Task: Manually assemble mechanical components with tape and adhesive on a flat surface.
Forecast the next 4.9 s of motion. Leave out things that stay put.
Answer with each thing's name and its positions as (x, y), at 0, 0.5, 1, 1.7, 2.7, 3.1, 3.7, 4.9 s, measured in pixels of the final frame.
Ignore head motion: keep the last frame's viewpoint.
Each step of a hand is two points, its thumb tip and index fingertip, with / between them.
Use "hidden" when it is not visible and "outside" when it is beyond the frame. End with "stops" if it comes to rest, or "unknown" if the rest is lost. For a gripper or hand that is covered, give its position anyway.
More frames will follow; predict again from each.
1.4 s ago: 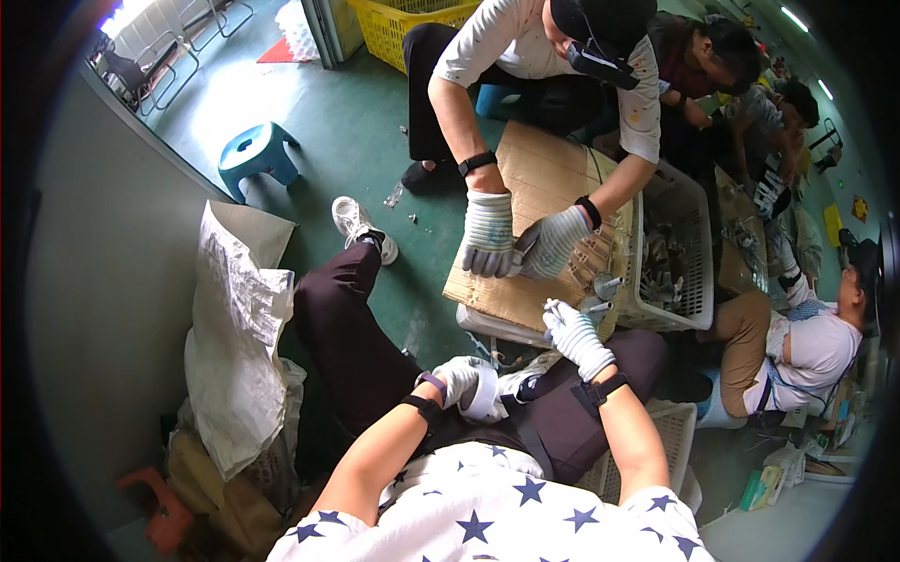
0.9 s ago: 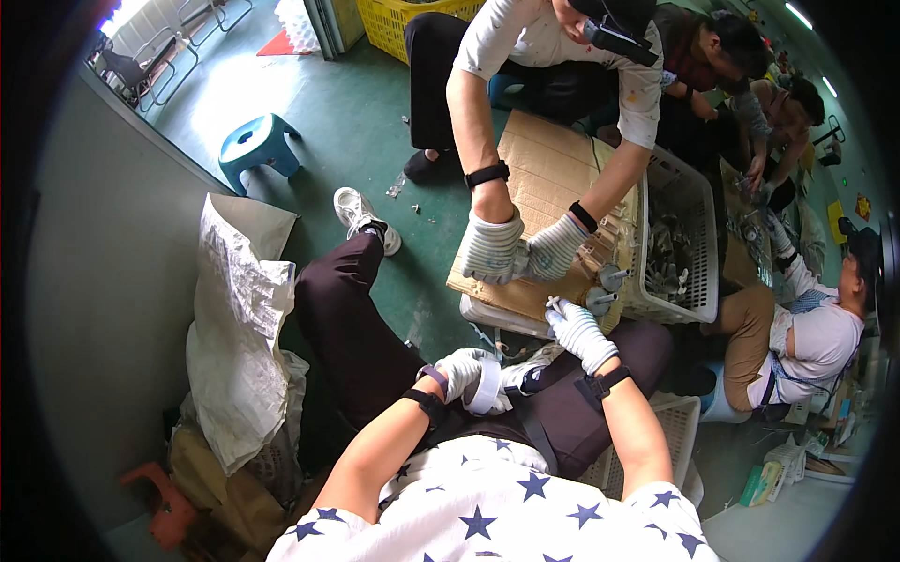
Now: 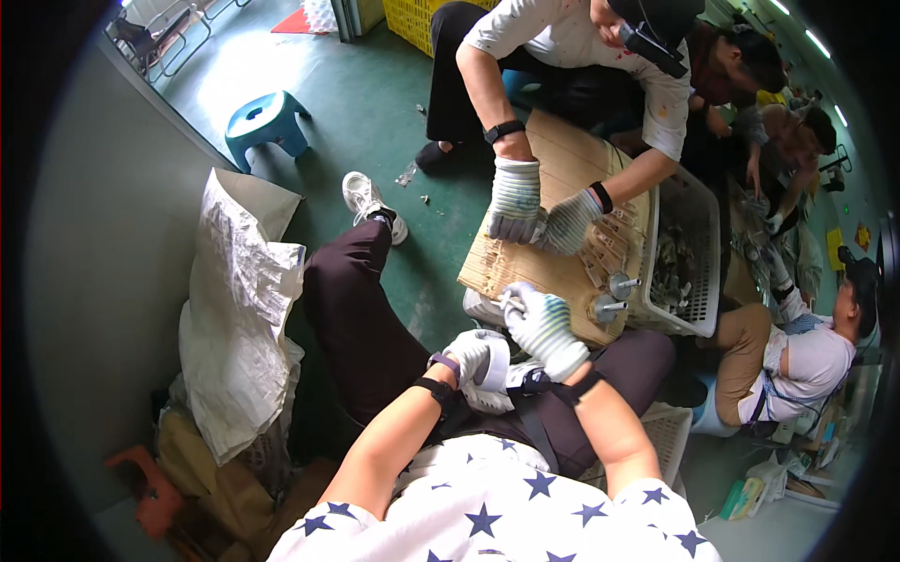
white tape roll: (494, 365) (490, 383) (484, 384) (477, 377) (561, 262) (564, 268) (516, 336) (521, 338)
thin white stick: (502, 303) hidden hidden (545, 286) (562, 280) stops
left hand: (498, 347)/(503, 342) (497, 368)/(499, 369) (492, 368)/(498, 364) (494, 356)/(500, 351) (572, 232)/(572, 212) (572, 175)/(552, 132) (548, 125)/(544, 127) (558, 131)/(536, 127)
right hand: (511, 307)/(511, 292) (494, 319)/(510, 276) (482, 315)/(497, 282) (555, 294)/(555, 282) (566, 273)/(548, 267) (560, 282)/(544, 273) (504, 389)/(490, 360) (515, 384)/(490, 356)

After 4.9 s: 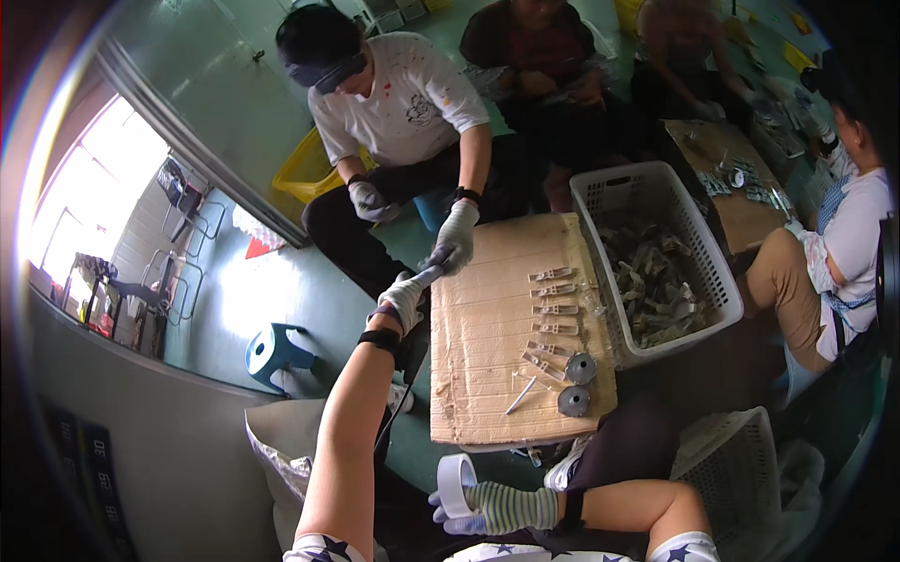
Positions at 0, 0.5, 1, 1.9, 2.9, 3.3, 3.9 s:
white tape roll: (456, 486) (447, 492) (467, 495) (489, 477) (480, 487) (493, 488) (509, 483)
taped strip of small metal clips: (554, 323) (554, 323) (554, 323) (540, 278) (465, 322) (450, 314) (449, 305)
left hand: (435, 271)/(426, 274) (436, 455)/(432, 422) (476, 473)/(482, 465) (489, 470)/(497, 474) (485, 469)/(489, 467) (495, 471)/(501, 469) (509, 471)/(515, 468)
right hand: (453, 526)/(435, 507) (437, 511)/(430, 506) (453, 481)/(446, 487) (563, 328)/(559, 315) (479, 343)/(481, 342) (461, 339)/(460, 341) (464, 334)/(464, 345)

